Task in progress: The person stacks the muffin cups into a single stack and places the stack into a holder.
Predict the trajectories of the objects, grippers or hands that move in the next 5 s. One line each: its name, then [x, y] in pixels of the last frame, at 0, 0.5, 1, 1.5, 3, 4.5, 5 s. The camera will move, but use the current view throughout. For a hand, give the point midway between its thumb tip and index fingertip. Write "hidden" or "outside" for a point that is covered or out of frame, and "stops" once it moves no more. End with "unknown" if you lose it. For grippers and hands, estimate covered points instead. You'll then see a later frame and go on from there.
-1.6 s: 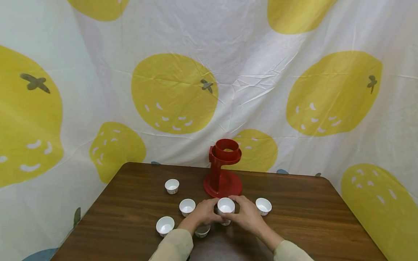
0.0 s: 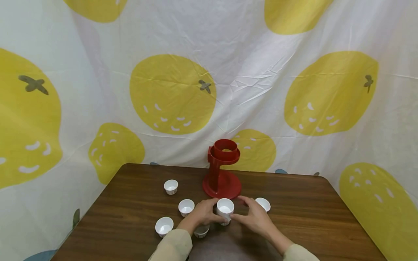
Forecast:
right hand: [235, 201] [243, 200] [254, 194] [261, 193] [262, 199] [259, 199] [255, 198]

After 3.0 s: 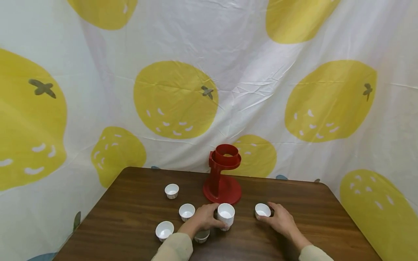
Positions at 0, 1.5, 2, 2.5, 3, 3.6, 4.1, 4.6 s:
white paper muffin cup: [263, 211] [261, 211] [257, 209] [252, 206] [246, 203] [240, 199] [236, 197] [232, 199]
right hand: [262, 204] [260, 204] [256, 203] [251, 201] [246, 197] [241, 194] [235, 193] [232, 195]

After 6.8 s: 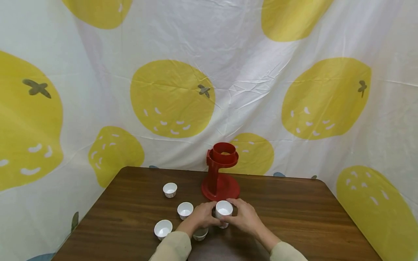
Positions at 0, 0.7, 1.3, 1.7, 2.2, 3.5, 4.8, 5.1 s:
white paper muffin cup: [163, 230] [163, 230] [163, 230] [163, 230] [163, 230] [164, 229] [167, 222] [172, 215]
left hand: [225, 211] [226, 211] [211, 201] [199, 196] [184, 192] [170, 222] [173, 216] [178, 210]

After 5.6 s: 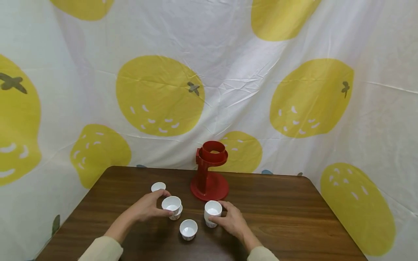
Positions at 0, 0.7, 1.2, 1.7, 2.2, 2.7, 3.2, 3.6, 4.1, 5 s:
white paper muffin cup: [172, 206] [186, 197] [199, 195] [207, 196] [212, 200] [213, 204] [213, 206] stops
left hand: [177, 201] [190, 193] [203, 191] [210, 192] [214, 196] [216, 200] [216, 201] [215, 204] [214, 202] [198, 183]

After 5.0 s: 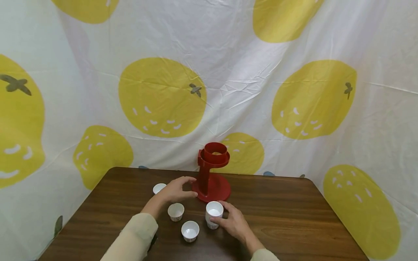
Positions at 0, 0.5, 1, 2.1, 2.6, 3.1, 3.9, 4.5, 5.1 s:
white paper muffin cup: [159, 188] [159, 188] [159, 188] [159, 188] [159, 188] [161, 190] [161, 190] [161, 188] [168, 183]
left hand: [199, 184] [190, 179] [180, 175] [165, 178] [163, 184] [166, 186] [166, 188] [167, 185] [173, 179]

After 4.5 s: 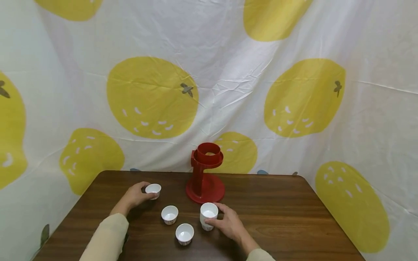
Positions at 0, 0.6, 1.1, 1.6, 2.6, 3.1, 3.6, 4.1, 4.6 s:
white paper muffin cup: [153, 191] [160, 186] [169, 186] [180, 186] [195, 188] [202, 192] [205, 197] [207, 200] [208, 203]
left hand: [160, 187] [166, 181] [175, 181] [185, 182] [199, 185] [205, 189] [208, 193] [210, 196] [211, 199]

